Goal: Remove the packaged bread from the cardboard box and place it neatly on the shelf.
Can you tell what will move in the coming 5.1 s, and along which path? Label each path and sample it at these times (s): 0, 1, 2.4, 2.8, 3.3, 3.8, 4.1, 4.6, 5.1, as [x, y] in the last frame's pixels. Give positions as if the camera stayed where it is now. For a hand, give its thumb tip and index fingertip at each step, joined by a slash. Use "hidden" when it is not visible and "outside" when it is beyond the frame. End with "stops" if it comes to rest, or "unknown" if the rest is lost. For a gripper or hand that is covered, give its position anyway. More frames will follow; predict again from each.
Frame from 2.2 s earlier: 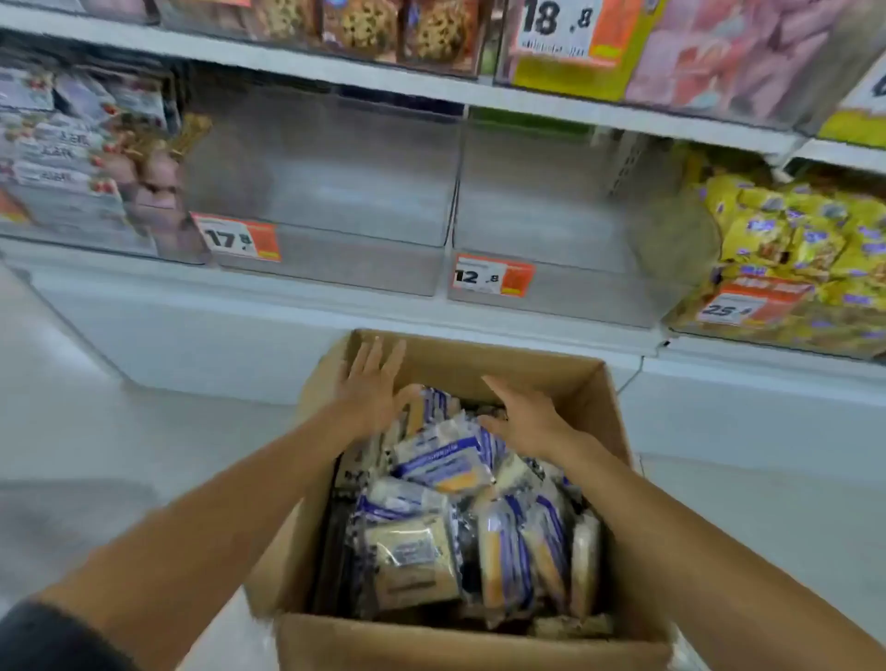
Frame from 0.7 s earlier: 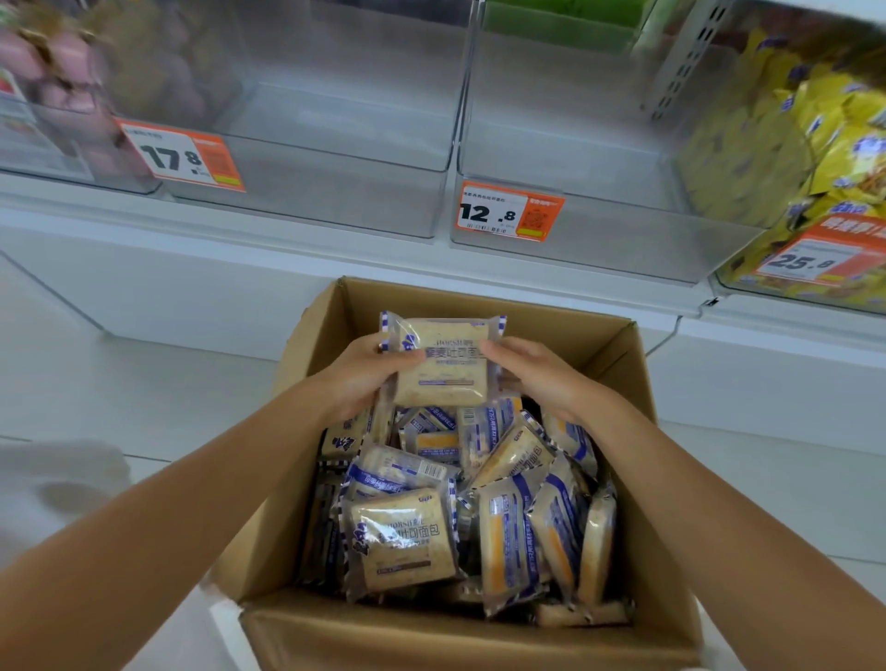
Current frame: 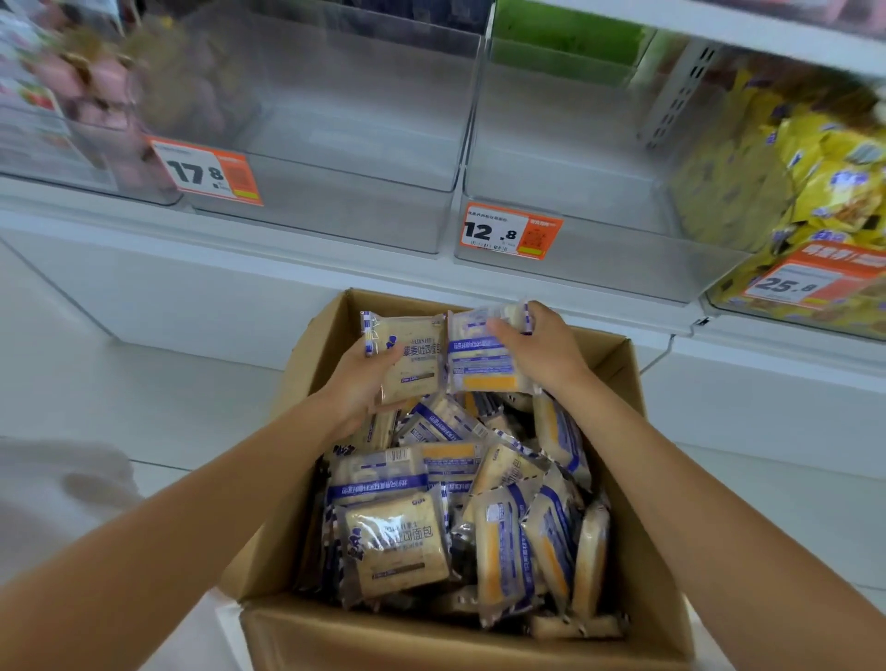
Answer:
wrapped bread packet: [407, 357] [371, 311] [290, 69] [293, 61] [300, 57] [264, 37] hidden hidden hidden
wrapped bread packet: [487, 350] [400, 349] [262, 73] [277, 83] [289, 82] [302, 94] stops
wrapped bread packet: hidden hidden hidden hidden hidden [439, 424] [439, 424] [436, 418] [444, 353]
left hand: [402, 344]/[410, 340] [421, 322]/[429, 320] [163, 51]/[172, 44] [158, 51]/[166, 47] [160, 56]/[170, 50] [205, 86]/[205, 73] [359, 275]/[360, 273] [404, 387]/[406, 372] [435, 363]/[444, 353]
right hand: [488, 316]/[501, 327] [428, 302]/[451, 230] [274, 97]/[325, 94] [309, 122]/[344, 95] [299, 119]/[347, 94] [360, 121]/[376, 97] [435, 284]/[430, 265] [441, 412]/[450, 399] [501, 343]/[494, 343]

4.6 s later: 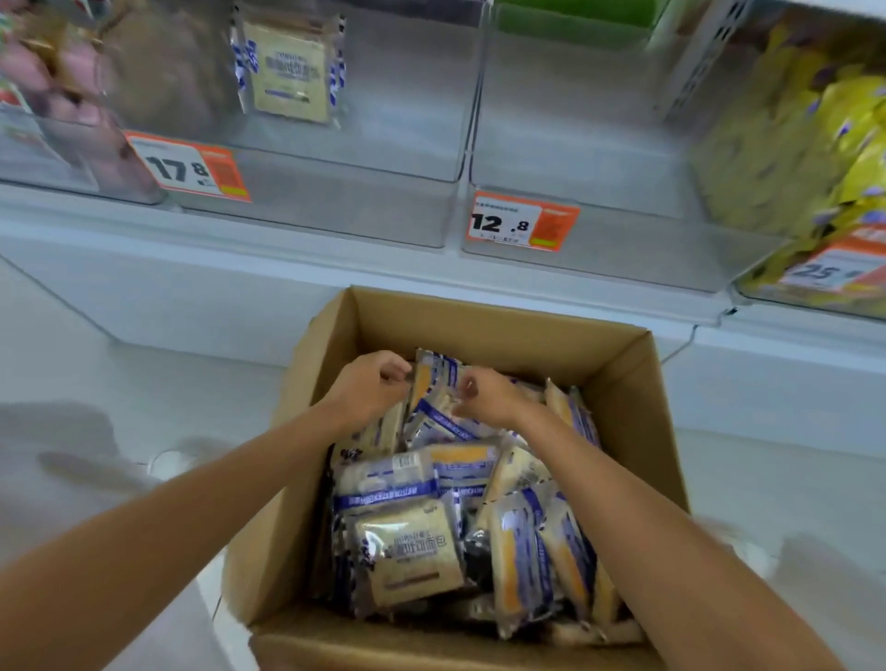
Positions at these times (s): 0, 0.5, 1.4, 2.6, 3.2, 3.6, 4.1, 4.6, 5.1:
wrapped bread packet: [446, 419] [452, 356] [466, 340] [301, 295] [201, 23] [260, 42] hidden hidden hidden
wrapped bread packet: [407, 552] [407, 552] [407, 552] [369, 297] [259, 45] [282, 80] [279, 83] [275, 87] [270, 84]
left hand: [411, 388]/[412, 371] [443, 364]/[452, 352] [436, 323]/[394, 304] [340, 271]/[366, 285] [115, 21]/[100, 30] [138, 41]/[128, 38] [134, 49]/[129, 49] [160, 57]/[138, 47] [159, 76]/[142, 63]
right hand: [451, 410]/[459, 396] [513, 340]/[505, 339] [483, 334]/[487, 314] [397, 270]/[428, 251] [276, 61]/[294, 56] [306, 107]/[332, 74] [293, 124]/[285, 37] [296, 134]/[282, 50] [287, 132]/[246, 67]

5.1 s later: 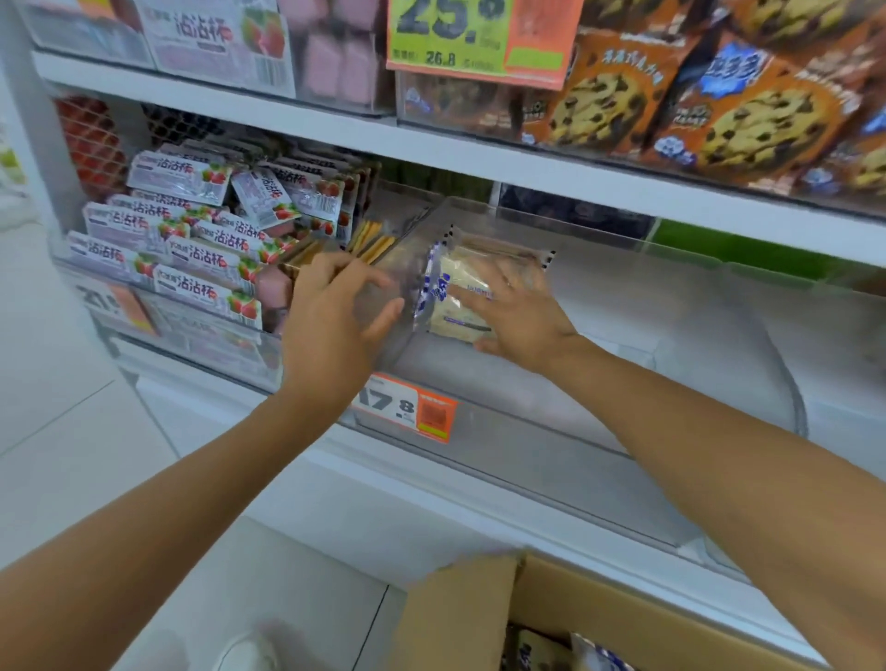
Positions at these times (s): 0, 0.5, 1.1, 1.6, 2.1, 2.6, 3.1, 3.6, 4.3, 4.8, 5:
wrapped bread packet: [467, 297] [484, 312] [475, 292] stops
wrapped bread packet: outside outside outside outside outside outside outside [608, 625] [533, 578] [496, 295] [485, 319]
wrapped bread packet: outside outside outside outside outside outside outside outside [640, 618] [532, 317] [478, 349]
left hand: [394, 304]/[383, 291] [413, 318]/[394, 307] outside outside/[584, 635] outside outside outside outside/[658, 669] [591, 646]/[601, 613] [396, 292]/[396, 270] [386, 300]/[390, 269]
right hand: [474, 345]/[453, 285] [517, 353]/[526, 297] outside outside outside outside outside outside [633, 592]/[705, 455] [523, 326]/[543, 318] [462, 360]/[515, 329]

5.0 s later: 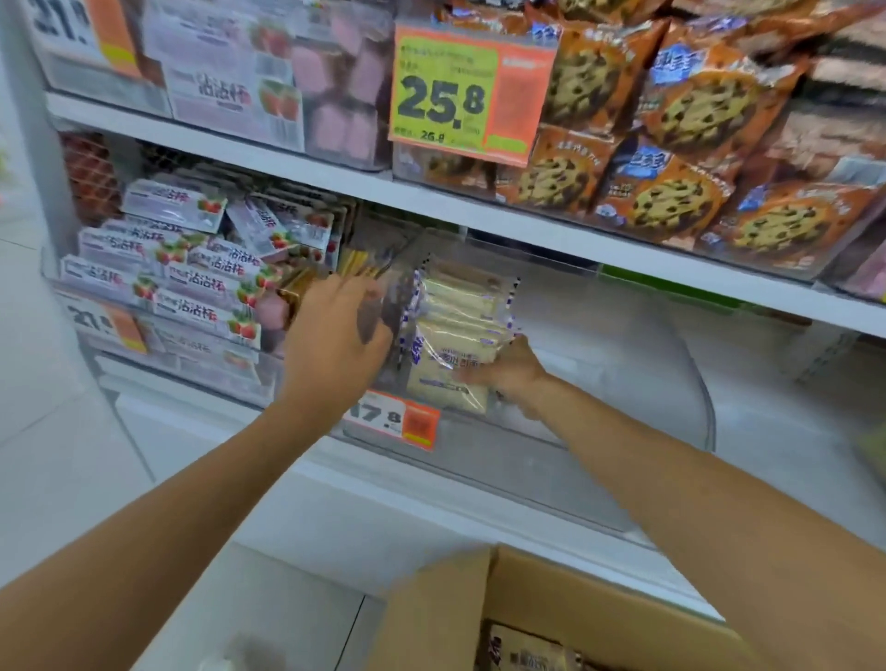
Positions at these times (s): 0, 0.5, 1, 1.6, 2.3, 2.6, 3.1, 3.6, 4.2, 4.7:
wrapped bread packet: [458, 339] [445, 324] [443, 316] hidden hidden hidden hidden hidden hidden hidden
wrapped bread packet: [453, 367] [441, 353] [438, 347] [449, 351] stops
left hand: [373, 323]/[376, 296] [367, 328]/[374, 305] [367, 333]/[376, 311] [447, 385]/[456, 362] outside outside outside outside [568, 670]/[544, 646] [438, 648]/[442, 615]
right hand: [439, 377]/[485, 348] [436, 363]/[496, 274] [440, 381]/[467, 299] [522, 378]/[535, 352] outside outside [714, 665]/[674, 665] outside/[675, 653] outside/[617, 661] outside

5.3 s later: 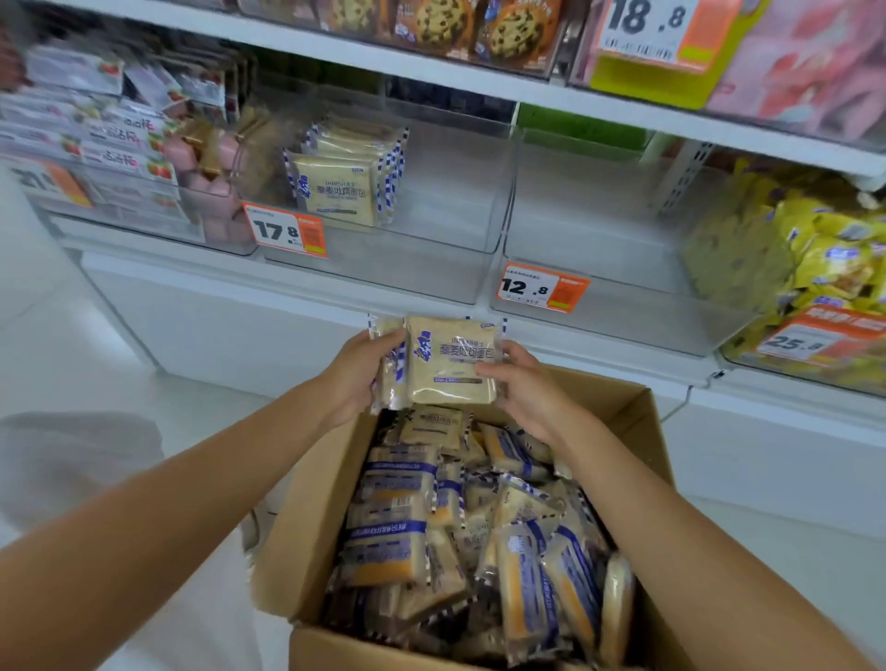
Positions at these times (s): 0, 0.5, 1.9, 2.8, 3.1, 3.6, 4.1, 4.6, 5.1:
wrapped bread packet: [389, 364] [308, 205] [329, 180] hidden hidden hidden hidden hidden hidden
wrapped bread packet: [454, 361] [356, 208] [329, 206] [332, 206] [332, 206] [332, 206] [332, 206] [332, 206] hidden
wrapped bread packet: [433, 426] [433, 426] [433, 426] [433, 426] [419, 430] [478, 393] [447, 411] [431, 379] [332, 205]
wrapped bread packet: [575, 464] [575, 464] [575, 464] [575, 464] [575, 464] [567, 454] [560, 446] [485, 383] [360, 210]
left hand: [406, 331]/[415, 338] [340, 186]/[311, 184] [307, 201]/[308, 161] [394, 382]/[397, 377] [392, 383]/[397, 377] [457, 394]/[428, 368] [449, 409]/[454, 403] [464, 362]/[466, 373] [342, 178]/[326, 185]
right hand: [474, 373]/[478, 348] [370, 223]/[389, 202] [341, 227]/[365, 164] [457, 428]/[469, 426] [440, 439]/[457, 423] [502, 415]/[492, 394] [565, 463]/[560, 439] [514, 365]/[511, 366] [374, 218]/[418, 165]

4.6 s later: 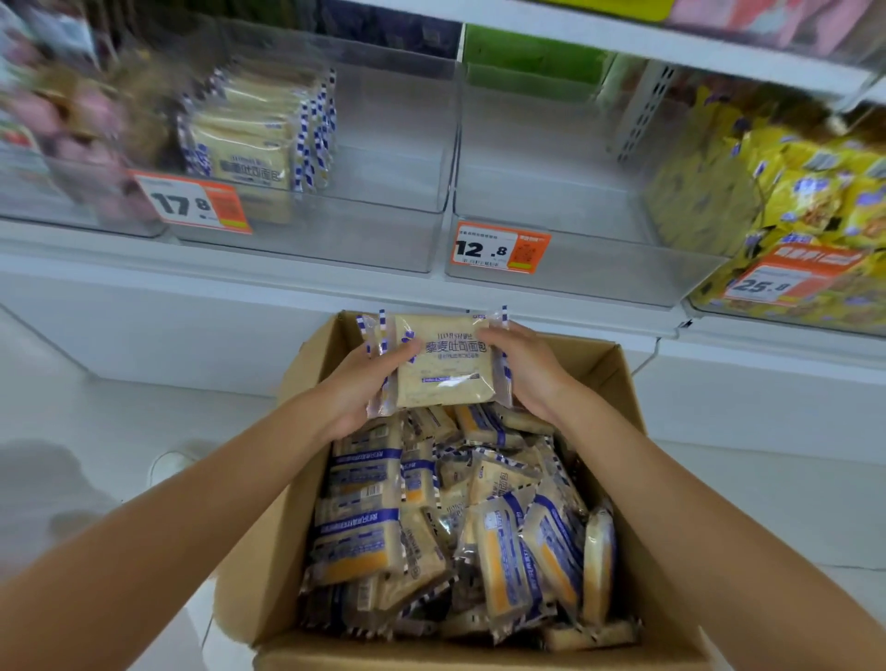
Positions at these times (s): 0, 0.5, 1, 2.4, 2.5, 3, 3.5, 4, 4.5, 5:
wrapped bread packet: [388, 360] [242, 165] [245, 176] hidden hidden hidden hidden hidden hidden hidden
wrapped bread packet: [446, 360] [280, 172] [238, 198] [229, 190] stops
wrapped bread packet: [501, 477] [501, 477] hidden [466, 453] [459, 392] [431, 412] [402, 404] [413, 361] [223, 165] [206, 116]
wrapped bread packet: [555, 546] [555, 546] [555, 546] [555, 546] [555, 546] [555, 546] [493, 471] [479, 380] [337, 132] [335, 112]
left hand: [421, 338]/[427, 349] [245, 128]/[230, 140] [204, 150]/[210, 140] [417, 413]/[407, 403] [429, 396]/[407, 391] [424, 415]/[425, 406] [399, 407]/[397, 401] [423, 353]/[430, 364] [216, 155]/[225, 171] [196, 118]/[160, 119]
right hand: [477, 336]/[473, 337] [292, 178]/[341, 108] [252, 173]/[272, 156] [475, 417]/[482, 423] [490, 374]/[485, 377] [511, 510]/[518, 459] [469, 489]/[498, 444] [491, 355]/[480, 357] [389, 161]/[386, 122] [385, 134]/[378, 112]

